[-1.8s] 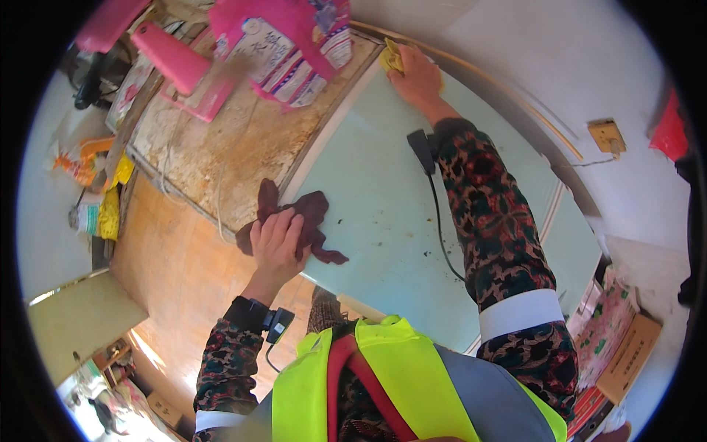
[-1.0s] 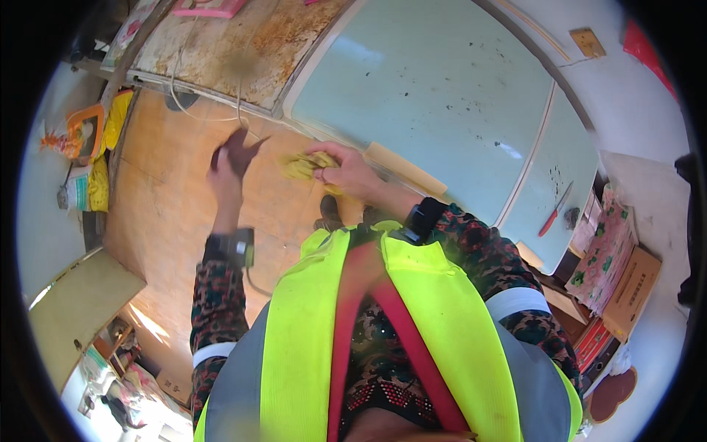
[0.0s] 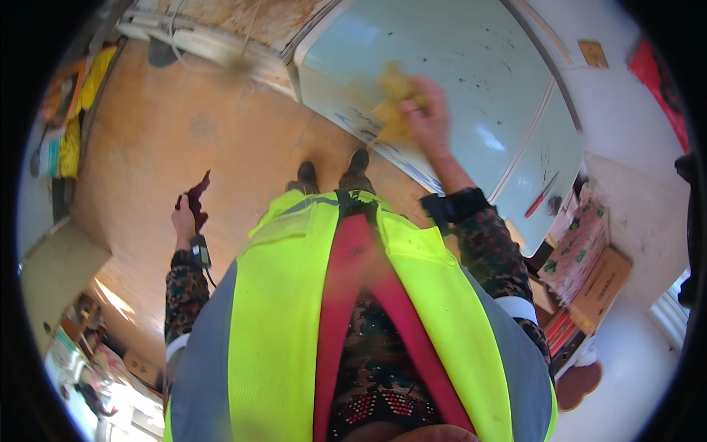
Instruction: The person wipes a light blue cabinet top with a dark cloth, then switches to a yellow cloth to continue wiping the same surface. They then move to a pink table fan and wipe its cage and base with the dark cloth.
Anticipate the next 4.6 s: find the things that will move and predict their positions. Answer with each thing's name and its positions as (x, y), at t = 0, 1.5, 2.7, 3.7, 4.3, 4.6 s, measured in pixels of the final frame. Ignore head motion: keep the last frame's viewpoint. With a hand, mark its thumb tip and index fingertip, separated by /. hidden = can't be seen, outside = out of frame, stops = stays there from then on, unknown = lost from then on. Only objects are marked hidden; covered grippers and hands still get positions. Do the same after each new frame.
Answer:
dark maroon cloth: (196, 203) (239, 188) (481, 241) (497, 231) (522, 256) (521, 240)
yellow cloth: (394, 103) (429, 172) (502, 210) (515, 202) (537, 222) (528, 210)
red-handled knife: (540, 197) (540, 197) (519, 200) (497, 178) (518, 220) (506, 212)
gray steel wool scrubber: (555, 204) (555, 204) (555, 204) (542, 220) (531, 207) (531, 200)
left hand: (186, 193)/(195, 199) (222, 166)/(246, 167) (505, 210)/(497, 212) (517, 205)/(511, 201) (541, 222)/(535, 218) (527, 208)/(524, 215)
right hand: (394, 109)/(401, 86) (437, 196)/(437, 186) (512, 224)/(528, 216) (535, 227)/(549, 218) (534, 224)/(538, 206) (535, 233)/(530, 217)

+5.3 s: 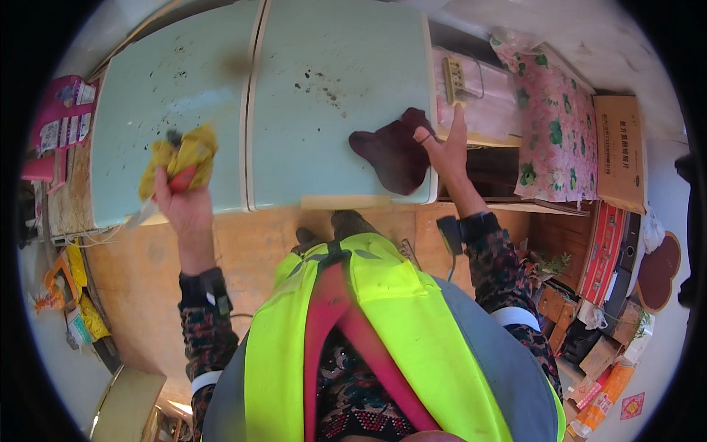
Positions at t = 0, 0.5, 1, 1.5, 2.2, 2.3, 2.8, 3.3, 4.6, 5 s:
dark maroon cloth: (395, 151) (377, 47) (362, 105) (375, 94) (297, 77) (321, 129) (288, 78) (243, 27) (256, 170) (374, 166)
yellow cloth: (182, 158) (205, 301) (247, 329) (266, 330) (266, 331) (258, 323) (273, 322) (296, 339) (289, 331) (279, 329)
red-handled knife: (160, 197) (206, 330) (254, 359) (269, 356) (270, 360) (260, 357) (274, 349) (297, 361) (291, 361) (285, 360)
gray steel wool scrubber: (173, 138) (191, 291) (232, 323) (251, 326) (251, 326) (243, 319) (260, 317) (281, 335) (276, 329) (268, 327)
left hand: (158, 170)/(166, 149) (189, 312)/(190, 297) (234, 345)/(229, 330) (250, 345)/(249, 329) (254, 342)/(248, 327) (245, 338)/(240, 323) (261, 334)/(258, 321) (285, 353)/(279, 342) (280, 345)/(276, 335) (269, 343)/(265, 330)
right hand: (414, 124)/(454, 105) (361, 39)/(377, 16) (352, 122)/(348, 93) (366, 101)/(362, 77) (287, 100)/(278, 78) (328, 157)/(307, 136) (288, 90)/(276, 73) (230, 35)/(233, 18) (257, 179)/(240, 177) (389, 175)/(368, 173)

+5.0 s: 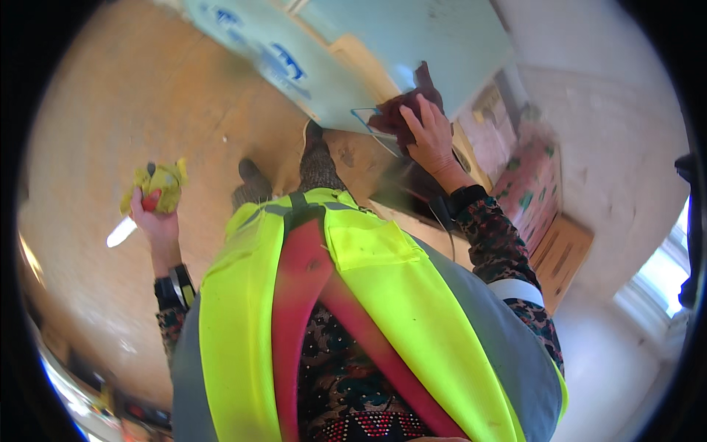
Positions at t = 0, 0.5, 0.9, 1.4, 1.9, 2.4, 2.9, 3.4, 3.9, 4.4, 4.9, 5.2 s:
dark maroon cloth: (407, 110) (368, 110) (434, 13) (390, 86) outside (431, 10) outside outside outside outside outside outside
yellow cloth: (158, 185) (152, 185) (156, 204) (168, 212) (170, 239) (163, 225) (129, 231) (113, 241) (125, 265) (48, 151) hidden hidden
red-handled knife: (134, 219) (130, 219) (136, 243) (160, 263) (167, 287) (150, 269) (113, 268) (101, 280) (119, 295) hidden hidden hidden
gray steel wool scrubber: (151, 169) (146, 170) (145, 188) (148, 200) (153, 226) (153, 209) (122, 214) (106, 227) (115, 257) (54, 137) (54, 105) hidden
left hand: (137, 189)/(145, 172) (131, 189)/(141, 171) (130, 215)/(140, 190) (139, 231)/(144, 201) (148, 254)/(149, 231) (143, 235)/(144, 219) (114, 234)/(114, 226) (99, 247)/(101, 237) (111, 276)/(114, 261) (40, 153)/(41, 149) unknown
right hand: (407, 132)/(399, 107) (359, 135)/(353, 106) (430, 10)/(446, 5) (388, 113)/(386, 97) (341, 2)/outside (422, 12)/outside outside outside outside (126, 8)/outside outside outside

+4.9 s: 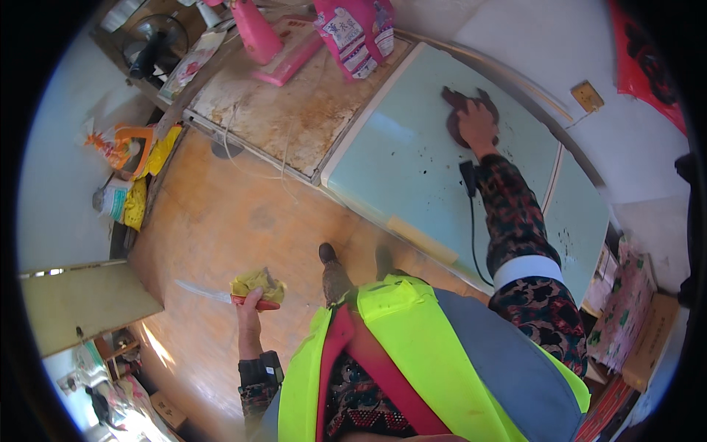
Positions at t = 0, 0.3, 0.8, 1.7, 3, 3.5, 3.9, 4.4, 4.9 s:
dark maroon cloth: (470, 114) (443, 176) (414, 98) (494, 158) (491, 189) (484, 192) (476, 185) stops
yellow cloth: (258, 286) (235, 243) (339, 168) (398, 142) (410, 148) (410, 148) (410, 148) (402, 141) (400, 134)
red-handled knife: (226, 297) (200, 247) (320, 134) (412, 111) (434, 150) stops
gray steel wool scrubber: (268, 276) hidden hidden hidden (390, 109) stops
pink table fan: (256, 31) (256, 31) (256, 31) (256, 31) (259, 7) (248, 3) outside (214, 21) (210, 32)
left hand: (258, 289)/(256, 271) (237, 249)/(241, 231) (334, 189)/(346, 173) (414, 143)/(394, 146) (268, 10)/(262, 8) (265, 6)/(257, 0) (251, 17)/(247, 12) (209, 49)/(215, 36) (216, 54)/(195, 51)
right hand: (458, 113)/(466, 102) (426, 185)/(435, 164) (401, 105)/(405, 86) (486, 161)/(497, 148) (493, 183)/(511, 181) (475, 216)/(494, 209) (461, 216)/(479, 203) (406, 147)/(419, 128) (382, 144)/(390, 126)

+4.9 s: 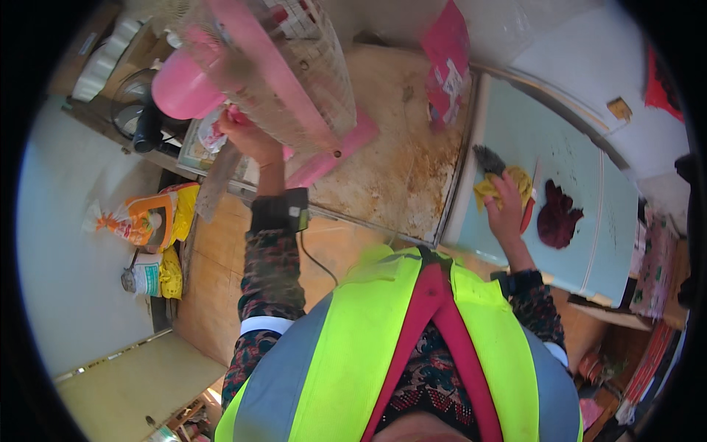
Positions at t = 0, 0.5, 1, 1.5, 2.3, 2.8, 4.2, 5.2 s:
yellow cloth: (503, 186) (505, 192) (505, 192) (505, 192) (505, 192) (505, 192) (504, 191) (523, 185)
pink table fan: (249, 83) (249, 52) (254, 49) (283, 47) (246, 56) (230, 63) (265, 88) (265, 88)
left hand: (257, 109)/(227, 109) (260, 112)/(230, 114) (254, 111)/(231, 112) (244, 116)/(229, 114) (231, 101)/(227, 99) (220, 106)/(222, 105) (303, 321)/(302, 318) (315, 326)/(319, 332)
right hand: (487, 197)/(493, 179) (506, 231)/(513, 217) (502, 238)/(510, 227) (482, 243)/(490, 231) (472, 237)/(478, 225) (454, 230)/(461, 216) (503, 202)/(509, 197) (523, 173)/(529, 166)

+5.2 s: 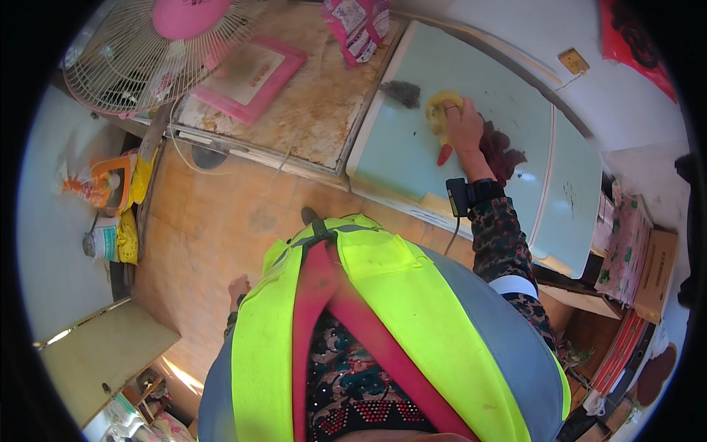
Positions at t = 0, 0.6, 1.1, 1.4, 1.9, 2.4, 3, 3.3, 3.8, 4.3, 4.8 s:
dark maroon cloth: (499, 152) (499, 152) (490, 145) (494, 141) (534, 65) hidden hidden hidden hidden hidden hidden
yellow cloth: (442, 113) (414, 123) (419, 134) (419, 134) (419, 134) (419, 134) (419, 134) (419, 134) (419, 134) (419, 134) hidden
pink table fan: (177, 39) (177, 39) (177, 39) (177, 39) (177, 39) (164, 9) outside outside outside outside (157, 12)
left hand: (244, 276)/(248, 283) (251, 281)/(247, 284) (256, 262)/(256, 270) (238, 247)/(238, 249) (165, 191)/(164, 190) (119, 69)/(77, 63) (141, 59)/(109, 41) (134, 61)/(96, 50) (136, 71)/(103, 51) (129, 74)/(93, 58) (113, 74)/(90, 60)
right hand: (444, 103)/(453, 98) (417, 136)/(426, 124) (466, 159)/(490, 134) (486, 141)/(496, 139) (570, 71)/(551, 47) unknown

